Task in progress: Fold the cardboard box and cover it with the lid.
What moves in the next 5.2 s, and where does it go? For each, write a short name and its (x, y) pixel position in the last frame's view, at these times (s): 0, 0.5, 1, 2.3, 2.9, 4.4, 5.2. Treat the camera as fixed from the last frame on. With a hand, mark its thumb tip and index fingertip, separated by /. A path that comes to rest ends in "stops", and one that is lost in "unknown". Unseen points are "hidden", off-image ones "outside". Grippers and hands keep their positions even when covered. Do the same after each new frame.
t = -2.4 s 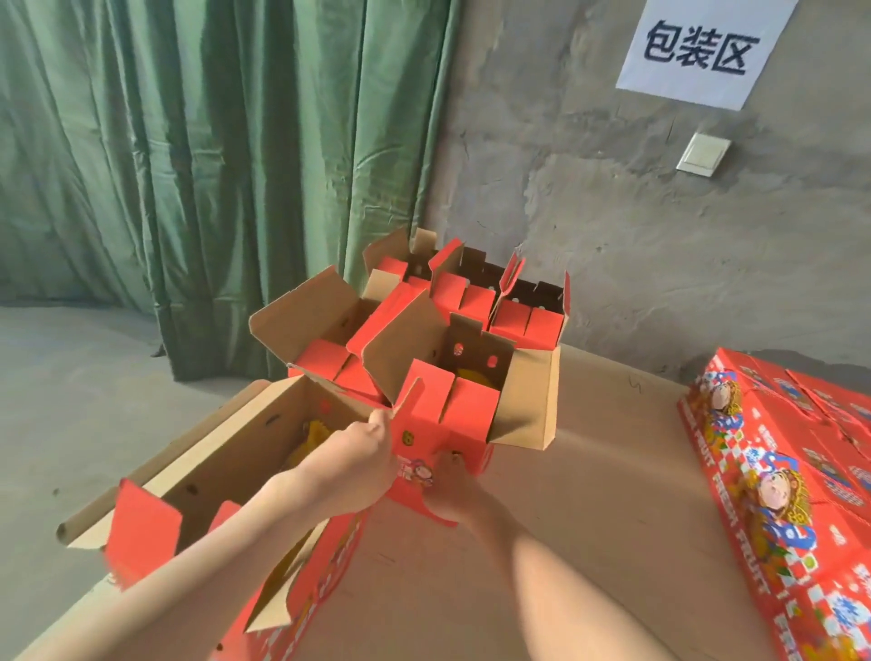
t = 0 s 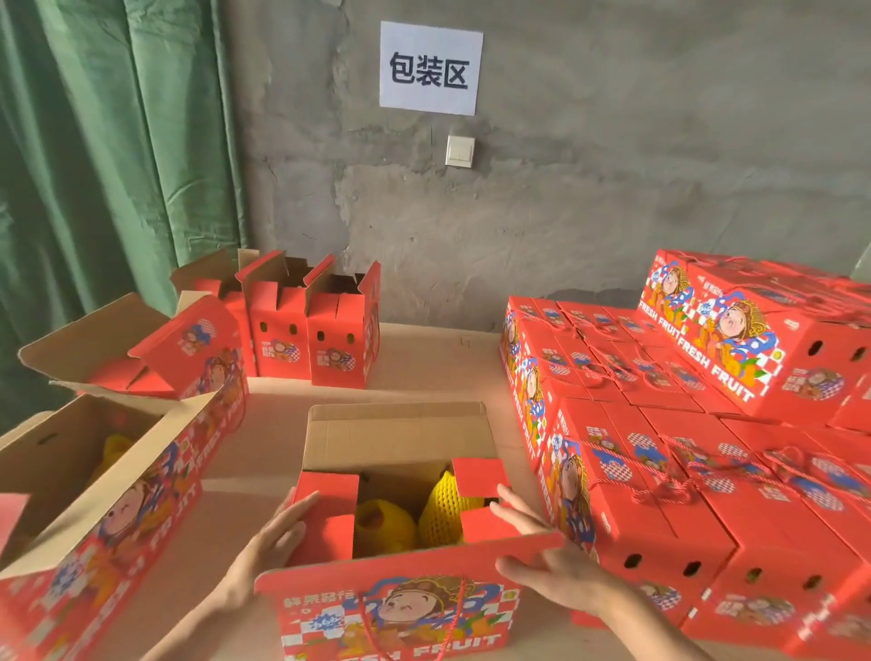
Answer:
red cardboard fruit box: (397, 562) (399, 557) (400, 567) (385, 588) stops
right hand: (486, 580)/(478, 501) (502, 490)/(496, 461) (499, 517)/(493, 509) (480, 519)/(488, 532) (478, 528)/(484, 525) (429, 501)/(437, 514) (463, 497)/(478, 469)

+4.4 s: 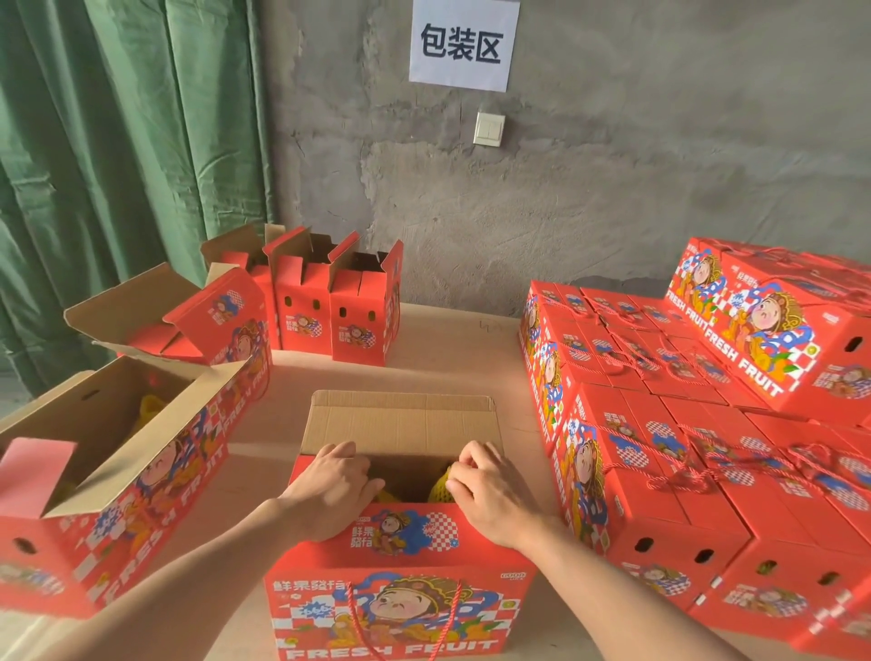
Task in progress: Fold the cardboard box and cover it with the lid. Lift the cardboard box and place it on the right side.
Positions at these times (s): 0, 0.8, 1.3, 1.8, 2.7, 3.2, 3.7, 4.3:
red cardboard fruit box: (399, 548) (400, 547) (399, 552) (400, 553) (403, 554) (438, 557) (481, 582) (501, 608)
left hand: (385, 469)/(366, 486) (314, 463)/(304, 442) (369, 498)/(330, 459) (369, 496)/(365, 437) (383, 488)/(383, 443) (441, 511)/(438, 464) (394, 559)/(407, 624) (475, 433)/(470, 456)
right hand: (446, 472)/(453, 485) (479, 471)/(495, 446) (463, 484)/(450, 452) (463, 491)/(444, 458) (469, 477)/(455, 450) (498, 523)/(511, 485) (552, 584)/(540, 614) (486, 453)/(475, 460)

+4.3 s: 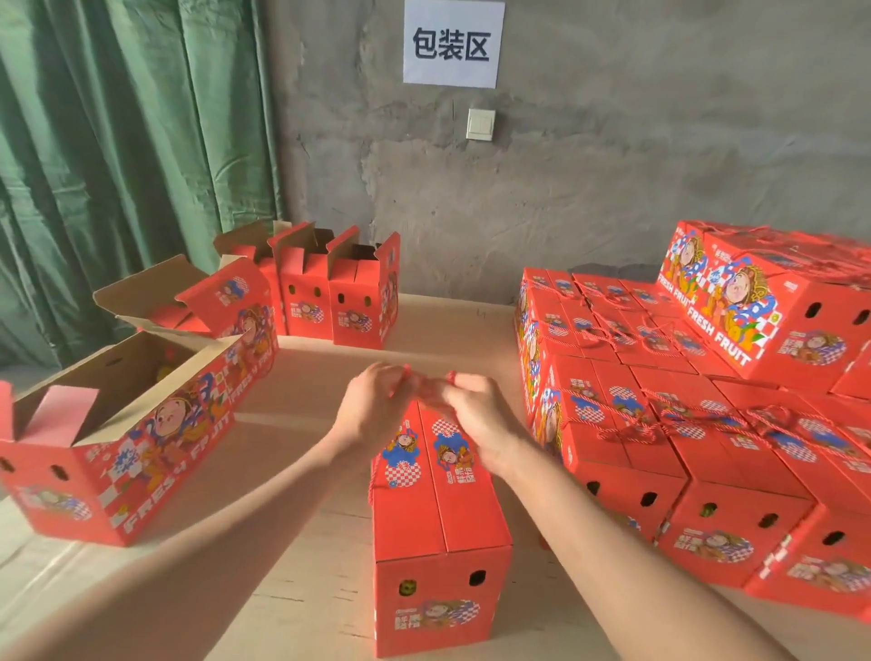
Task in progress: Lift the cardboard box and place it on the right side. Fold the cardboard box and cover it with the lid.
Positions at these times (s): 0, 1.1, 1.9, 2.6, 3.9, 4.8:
red cardboard fruit box: (435, 515) (438, 433) (492, 435) (486, 413) (478, 314) (495, 279)
left hand: (419, 373)/(417, 395) (425, 407)/(422, 383) (491, 458)/(457, 411) (443, 452)/(474, 431) (464, 374)/(480, 336) (442, 320)/(450, 311)
right hand: (430, 391)/(420, 397) (447, 288)/(459, 303) (493, 461)/(495, 424) (468, 495)/(471, 436) (491, 390)/(492, 339) (464, 317)/(469, 295)

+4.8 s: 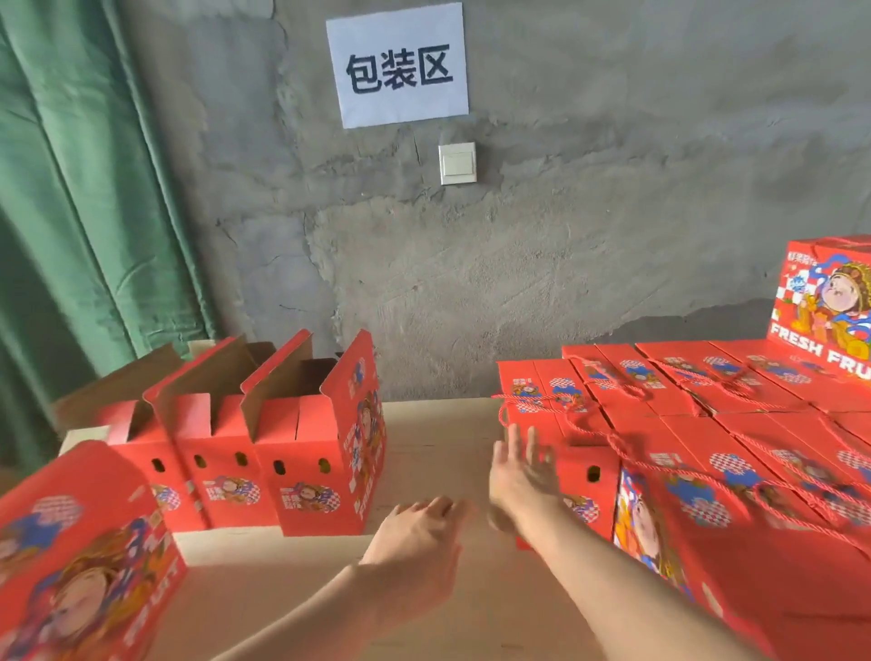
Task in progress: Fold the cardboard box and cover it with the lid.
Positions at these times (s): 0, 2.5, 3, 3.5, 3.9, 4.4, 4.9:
red cardboard fruit box: (555, 436) (538, 474) stops
red cardboard fruit box: (320, 443) hidden hidden hidden hidden hidden outside

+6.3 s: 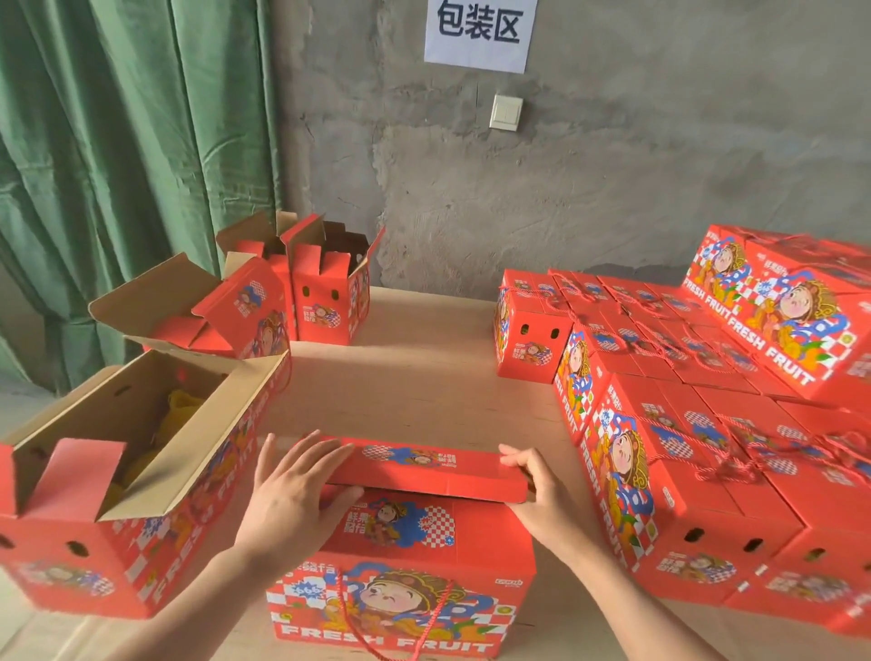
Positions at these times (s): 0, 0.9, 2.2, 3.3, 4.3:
left hand: (362, 478)/(353, 445) (360, 486)/(363, 424) (377, 485)/(372, 425) (371, 484)/(372, 425) (379, 465)/(376, 416)
right hand: (485, 492)/(499, 467) (467, 491)/(447, 451) (427, 490)/(413, 445) (430, 491)/(406, 456) (416, 502)/(399, 460)

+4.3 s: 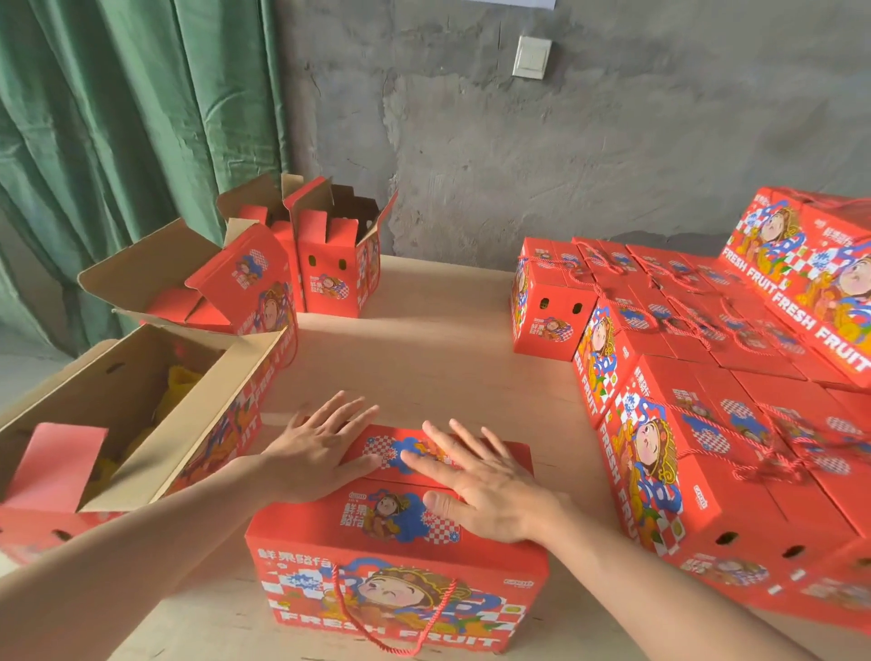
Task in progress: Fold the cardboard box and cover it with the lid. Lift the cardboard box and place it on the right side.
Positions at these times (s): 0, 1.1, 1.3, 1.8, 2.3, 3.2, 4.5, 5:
red cardboard fruit box: (399, 538) (422, 537) (459, 532) (505, 536) (508, 541) (516, 554) (583, 474) (567, 467)
left hand: (381, 457)/(381, 399) (438, 516)/(449, 472) (444, 487)/(467, 445) (442, 466)/(424, 490) (427, 536)/(431, 553) (438, 479)/(442, 461) (544, 487)/(518, 441) (533, 485)/(526, 447)
right hand: (421, 497)/(403, 450) (470, 494)/(458, 448) (490, 495)/(487, 448) (577, 512)/(577, 535) (545, 462)/(539, 465) (520, 354)/(519, 373) (609, 359)/(606, 388) (561, 501)/(553, 475)

